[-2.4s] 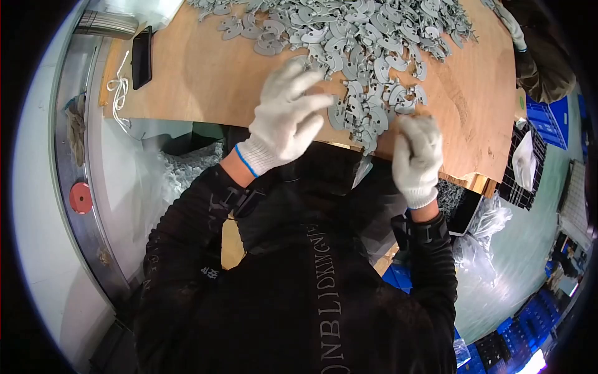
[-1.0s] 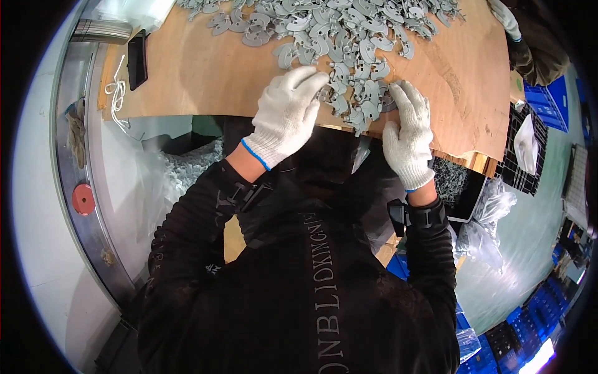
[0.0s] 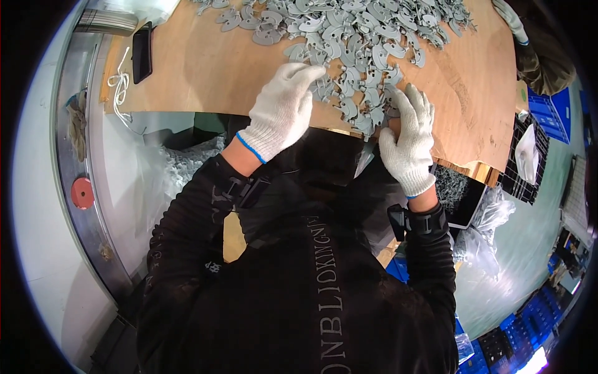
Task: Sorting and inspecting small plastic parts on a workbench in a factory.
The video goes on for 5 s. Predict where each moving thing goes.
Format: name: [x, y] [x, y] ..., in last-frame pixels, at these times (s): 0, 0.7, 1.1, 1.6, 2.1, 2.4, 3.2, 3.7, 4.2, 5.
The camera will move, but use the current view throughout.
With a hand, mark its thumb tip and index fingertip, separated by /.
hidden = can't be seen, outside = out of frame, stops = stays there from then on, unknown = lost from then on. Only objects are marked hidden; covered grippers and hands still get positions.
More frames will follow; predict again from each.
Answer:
batch of flat grey plastic parts: [359, 99] [358, 98] [358, 105] [347, 142] hidden hidden hidden hidden hidden hidden
batch of flat grey plastic parts: hidden hidden hidden hidden [363, 67] [360, 78] [343, 84] [344, 88] [345, 89] [356, 116]
left hand: [302, 91]/[319, 69] [309, 96]/[325, 71] [327, 102]/[345, 81] [323, 149]/[338, 140] [349, 83]/[355, 66] [343, 87]/[347, 65] [301, 76]/[308, 64] [299, 81]/[316, 75] [289, 67]/[303, 52] [331, 115]/[352, 98]
right hand: [391, 128]/[395, 91] [379, 112]/[395, 74] [351, 122]/[384, 79] [343, 173]/[357, 141] [377, 91]/[384, 71] [375, 100]/[379, 79] [375, 109]/[366, 98] [386, 117]/[371, 110] [396, 111]/[388, 102] [378, 125]/[369, 90]

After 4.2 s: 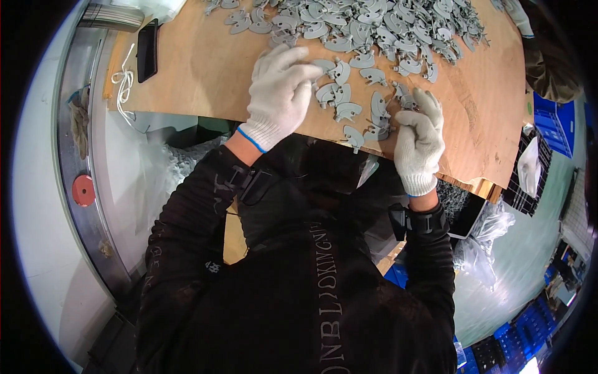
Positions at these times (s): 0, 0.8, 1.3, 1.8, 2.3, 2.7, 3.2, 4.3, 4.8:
batch of flat grey plastic parts: [355, 101] [364, 129] hidden hidden hidden hidden hidden hidden hidden
batch of flat grey plastic parts: hidden hidden hidden [376, 57] [393, 89] [387, 91] [350, 88] [371, 94] [402, 100]
left hand: [298, 74]/[314, 60] [339, 126]/[362, 109] [308, 104]/[320, 85] [346, 55]/[342, 18] [360, 74]/[361, 49] [352, 82]/[354, 65] [302, 59]/[313, 48] [301, 98]/[314, 93] [391, 88]/[390, 67]
right hand: [405, 126]/[398, 116] [386, 138]/[379, 102] [413, 163]/[406, 145] [426, 74]/[445, 54] [432, 108]/[432, 84] [428, 119]/[421, 103] [409, 60]/[415, 41] [442, 132]/[456, 116] [428, 98]/[436, 81]

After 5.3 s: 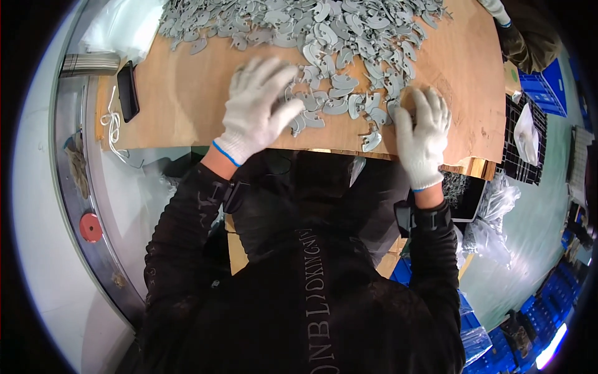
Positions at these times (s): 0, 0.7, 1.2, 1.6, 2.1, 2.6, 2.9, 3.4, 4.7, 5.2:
batch of flat grey plastic parts: [341, 105] [338, 147] hidden hidden hidden hidden hidden hidden hidden hidden
batch of flat grey plastic parts: hidden [346, 95] [351, 100] [346, 114] [346, 107] [330, 102] [331, 106] [323, 104] stops
left hand: [295, 98]/[291, 70] [313, 154]/[330, 136] [334, 100]/[341, 87] [314, 71]/[311, 44] [308, 70]/[318, 54] [281, 95]/[291, 73] [285, 102]/[293, 86] [284, 79]/[284, 60] [251, 62]/[257, 45] [296, 74]/[282, 36]
right hand: [402, 110]/[417, 88] [345, 173]/[354, 142] [379, 112]/[372, 93] [396, 67]/[405, 46] [381, 76]/[387, 51] [373, 135]/[370, 110] [350, 159]/[347, 133] [348, 157]/[347, 135] [379, 98]/[375, 84] [374, 96]/[368, 82]

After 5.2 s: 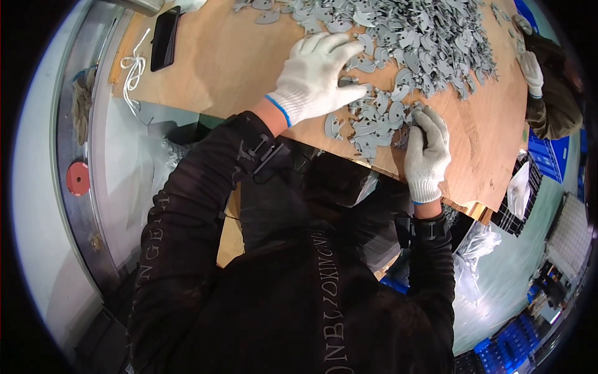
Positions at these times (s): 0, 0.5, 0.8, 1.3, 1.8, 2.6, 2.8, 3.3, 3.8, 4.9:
batch of flat grey plastic parts: [376, 120] [375, 121] [371, 145] hidden hidden hidden hidden hidden hidden hidden
bunch of grey plastic sprues: hidden hidden hidden hidden hidden hidden hidden [306, 22] [273, 26] [389, 75]
left hand: [357, 84]/[358, 43] [374, 105]/[378, 64] [375, 144]/[384, 109] [353, 157]/[358, 139] outside outside [319, 33]/[328, 26] [308, 26]/[307, 21] outside/[284, 8] [388, 86]/[389, 85]
right hand: [417, 128]/[417, 114] [400, 121]/[417, 96] [377, 151]/[394, 121] [380, 198]/[385, 180] [451, 101]/[472, 96] [436, 101]/[447, 87] [434, 101]/[444, 88] [431, 100]/[440, 87] [432, 99]/[441, 88] [417, 99]/[424, 77]

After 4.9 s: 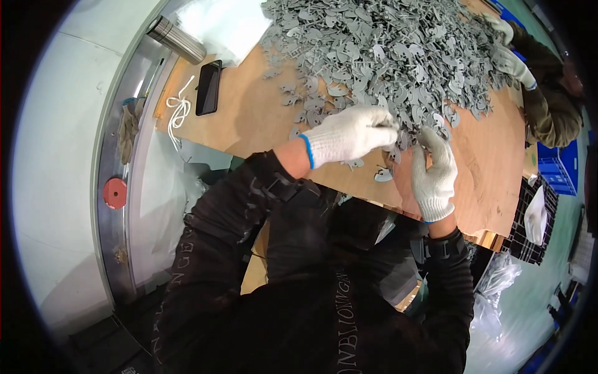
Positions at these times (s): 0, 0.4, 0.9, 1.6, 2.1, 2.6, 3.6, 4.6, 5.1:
bunch of grey plastic sprues: [392, 125] hidden hidden [359, 96] [378, 104] [408, 153] hidden hidden hidden
bunch of grey plastic sprues: hidden hidden [361, 67] [397, 107] [429, 137] [428, 200] hidden hidden hidden
left hand: [392, 135]/[393, 133] [330, 60]/[321, 52] [334, 77]/[331, 53] [351, 75]/[371, 77] [365, 107]/[382, 90] [377, 107]/[418, 134] [476, 256]/[479, 252] [399, 117]/[395, 89] [398, 84]/[400, 65]
right hand: [418, 143]/[421, 123] [354, 67]/[359, 53] [364, 67]/[372, 64] [406, 110]/[393, 102] [436, 143]/[422, 132] [445, 203]/[435, 184] [468, 292]/[463, 278] [407, 149]/[423, 130] [410, 86]/[416, 70]

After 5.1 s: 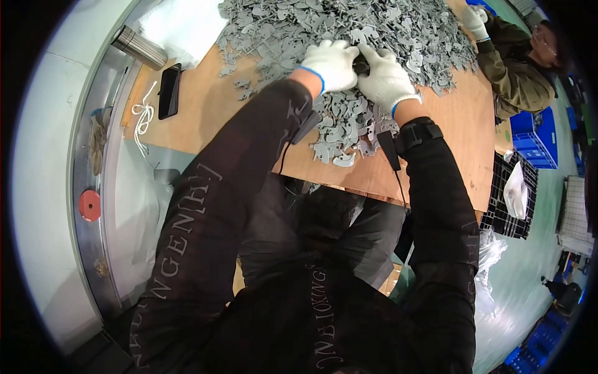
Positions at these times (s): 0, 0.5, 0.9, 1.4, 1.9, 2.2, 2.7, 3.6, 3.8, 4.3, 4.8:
bunch of grey plastic sprues: hidden [351, 66] [308, 43] [298, 46] hidden hidden hidden hidden [317, 69] [344, 103] [364, 109]
bunch of grey plastic sprues: hidden [395, 81] [380, 65] [360, 45] [339, 26] [397, 65] [414, 87] [376, 82] [396, 99] [391, 114] [410, 128]
left hand: [353, 67]/[355, 49] [343, 72]/[348, 65] [301, 34]/[305, 34] [290, 29]/[297, 30] [305, 38]/[305, 36] [325, 59]/[321, 55] [326, 62]/[327, 52] [354, 54]/[351, 53] [323, 44]/[332, 52] [331, 66]/[359, 82] [350, 62]/[384, 91]
right hand: [365, 68]/[371, 52] [397, 84]/[397, 67] [358, 39]/[353, 23] [353, 40]/[351, 26] [349, 35]/[348, 20] [400, 44]/[391, 44] [414, 69]/[408, 75] [386, 75]/[380, 83] [408, 79]/[390, 80] [417, 97]/[392, 89] [442, 110]/[411, 101]

